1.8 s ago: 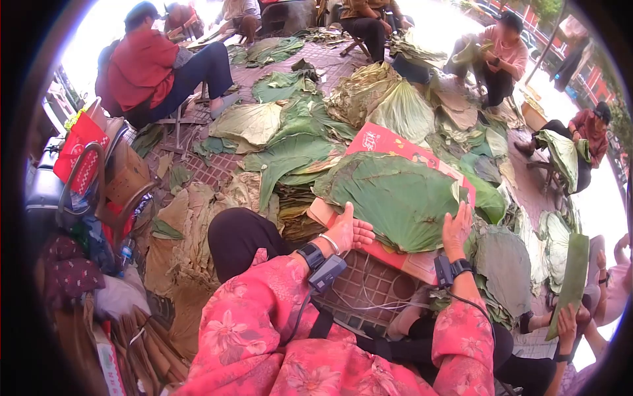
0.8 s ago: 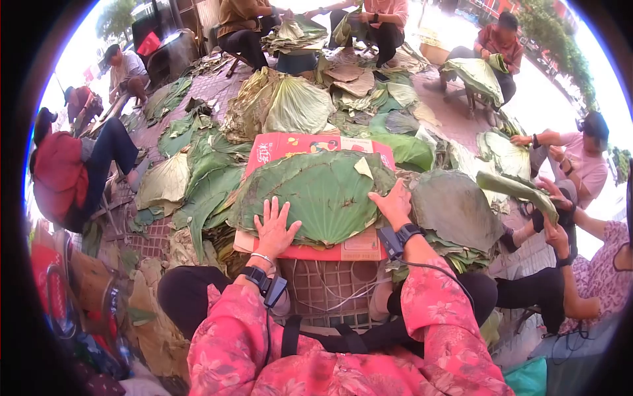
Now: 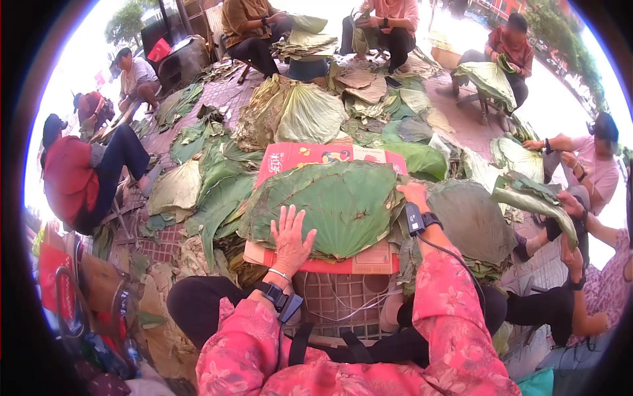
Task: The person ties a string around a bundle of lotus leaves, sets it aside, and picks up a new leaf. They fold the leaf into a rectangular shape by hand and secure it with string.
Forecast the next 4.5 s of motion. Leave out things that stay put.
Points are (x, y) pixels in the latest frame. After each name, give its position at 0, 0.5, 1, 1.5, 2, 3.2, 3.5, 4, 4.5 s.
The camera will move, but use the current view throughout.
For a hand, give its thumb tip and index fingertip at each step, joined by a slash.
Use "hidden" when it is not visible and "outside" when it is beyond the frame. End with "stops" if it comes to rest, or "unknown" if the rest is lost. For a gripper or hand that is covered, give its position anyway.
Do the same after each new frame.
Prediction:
stack of green lotus leaves: (326, 208) (310, 207) (309, 206) (307, 209) (300, 208) stops
left hand: (316, 232)/(302, 210) (318, 195)/(332, 197) (323, 207)/(321, 203) (320, 207)/(318, 201) (315, 205)/(315, 202) (263, 219)/(255, 221) (262, 214)/(251, 210) (237, 207)/(250, 222) (247, 208)/(238, 222)
right hand: (396, 187)/(403, 189) (339, 210)/(338, 196) (342, 209)/(345, 189) (370, 181)/(361, 176) (331, 222)/(336, 201) (321, 220)/(325, 201) stops

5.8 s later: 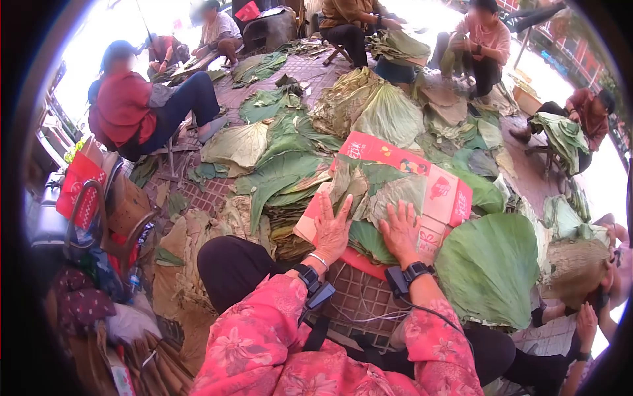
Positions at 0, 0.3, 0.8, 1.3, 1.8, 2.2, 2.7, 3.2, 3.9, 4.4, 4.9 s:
stack of green lotus leaves: (374, 203) (366, 205) (366, 205) (365, 204) (364, 204) (366, 205) (390, 200) (391, 202) (392, 208) (394, 210) (409, 207)
left hand: (348, 222)/(349, 196) (335, 214)/(324, 200) (326, 203)/(302, 186) (316, 196)/(304, 193) (314, 194)/(317, 192) (332, 203)/(327, 194) (390, 223)/(388, 210) (388, 229)/(392, 221) (401, 247)/(398, 218) (374, 226)/(372, 207) (410, 241)/(413, 221)

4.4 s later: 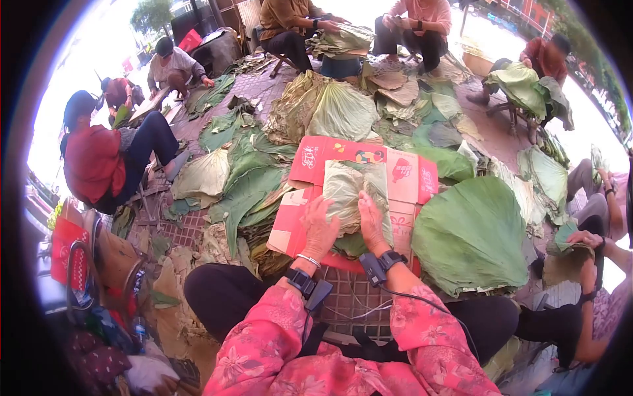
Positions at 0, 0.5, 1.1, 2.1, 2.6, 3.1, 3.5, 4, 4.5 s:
stack of green lotus leaves: (356, 203) (370, 197) (369, 195) (372, 207) (372, 205) (368, 206) (348, 229) (350, 250) (345, 213)
white string: hidden hidden hidden hidden (361, 309) (362, 295) (372, 314) (297, 247) (373, 218)
left hand: (340, 223)/(334, 205) (379, 229)/(376, 209) (378, 230)/(374, 208) (378, 219)/(376, 217) (371, 212)/(357, 186) (371, 217)/(367, 203) (348, 244)/(352, 225) (350, 273)/(356, 249) (348, 230)/(348, 216)
right hand: (363, 201)/(362, 193) (380, 195)/(369, 195) (376, 194)/(373, 191) (373, 293)/(374, 290) (381, 305)/(382, 305) (371, 294)/(372, 293) (372, 280)/(371, 281) (374, 267)/(365, 262) (404, 217)/(402, 220)

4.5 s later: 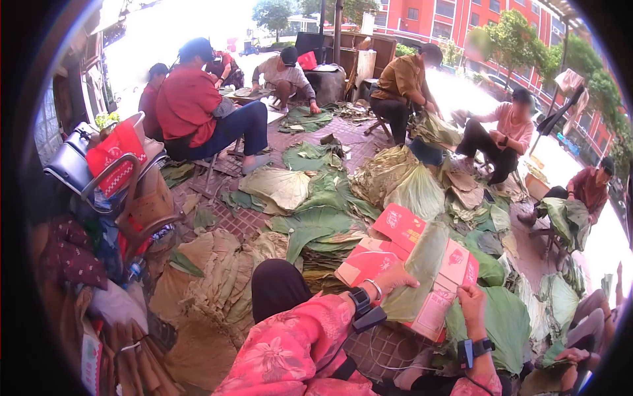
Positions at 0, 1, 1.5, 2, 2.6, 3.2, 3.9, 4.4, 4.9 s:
stack of green lotus leaves: (417, 272) (413, 282) (413, 291) (417, 288) (423, 289) (422, 289) stops
white string: (435, 283) (406, 264) (415, 264) (390, 278) (406, 266) (396, 287) (399, 286) (419, 294) (424, 284)
left hand: (416, 285)/(417, 276) (416, 285)/(418, 282) (421, 282)/(418, 287) (421, 287)/(421, 288) (422, 285)/(424, 283) (422, 283)/(420, 280) (415, 286)/(416, 283) (410, 295)/(404, 292) (428, 292)/(425, 292)
right hand: (458, 289)/(455, 292) (415, 286)/(417, 277) (422, 232)/(416, 226) (422, 278)/(419, 276) (423, 290)/(421, 290) (422, 287)/(419, 286) (427, 288)/(429, 288) (429, 294)/(432, 294) (426, 295)/(430, 295)

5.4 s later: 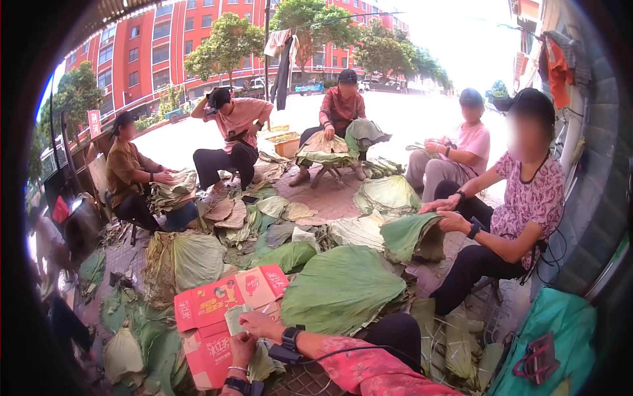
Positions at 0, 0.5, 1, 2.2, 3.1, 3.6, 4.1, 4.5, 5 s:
left hand: (254, 337)/(253, 339) (252, 337)/(253, 336) (253, 340)/(251, 336) (252, 341)/(255, 338) (254, 340)/(255, 336) (253, 340)/(252, 337) (247, 342)/(246, 340) (240, 349)/(239, 347) (248, 349)/(233, 339)
right hand: (247, 330)/(244, 326) (259, 337)/(260, 334) (256, 340)/(255, 337) (256, 340)/(255, 337) (255, 340)/(249, 335) (253, 340)/(251, 338) (256, 336)/(255, 335) (266, 335)/(266, 333) (262, 332)/(263, 330)

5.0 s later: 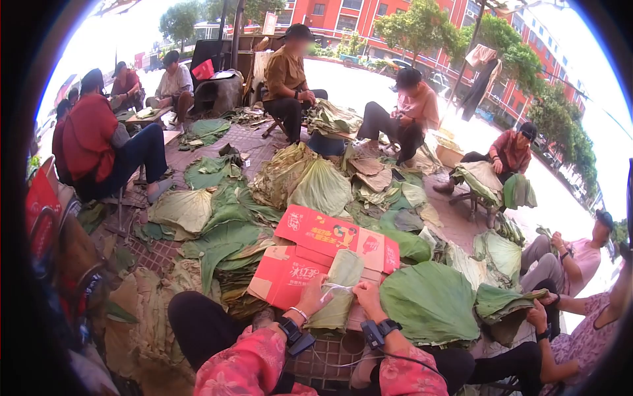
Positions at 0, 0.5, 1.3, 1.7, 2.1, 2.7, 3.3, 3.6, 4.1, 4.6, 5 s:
stack of green lotus leaves: (337, 289) (332, 280) stops
white string: (336, 288) (330, 287) (329, 279) stops
right hand: (352, 289)/(354, 288) (342, 274)/(349, 260) (332, 270)/(341, 254) (333, 269)/(342, 254) unknown

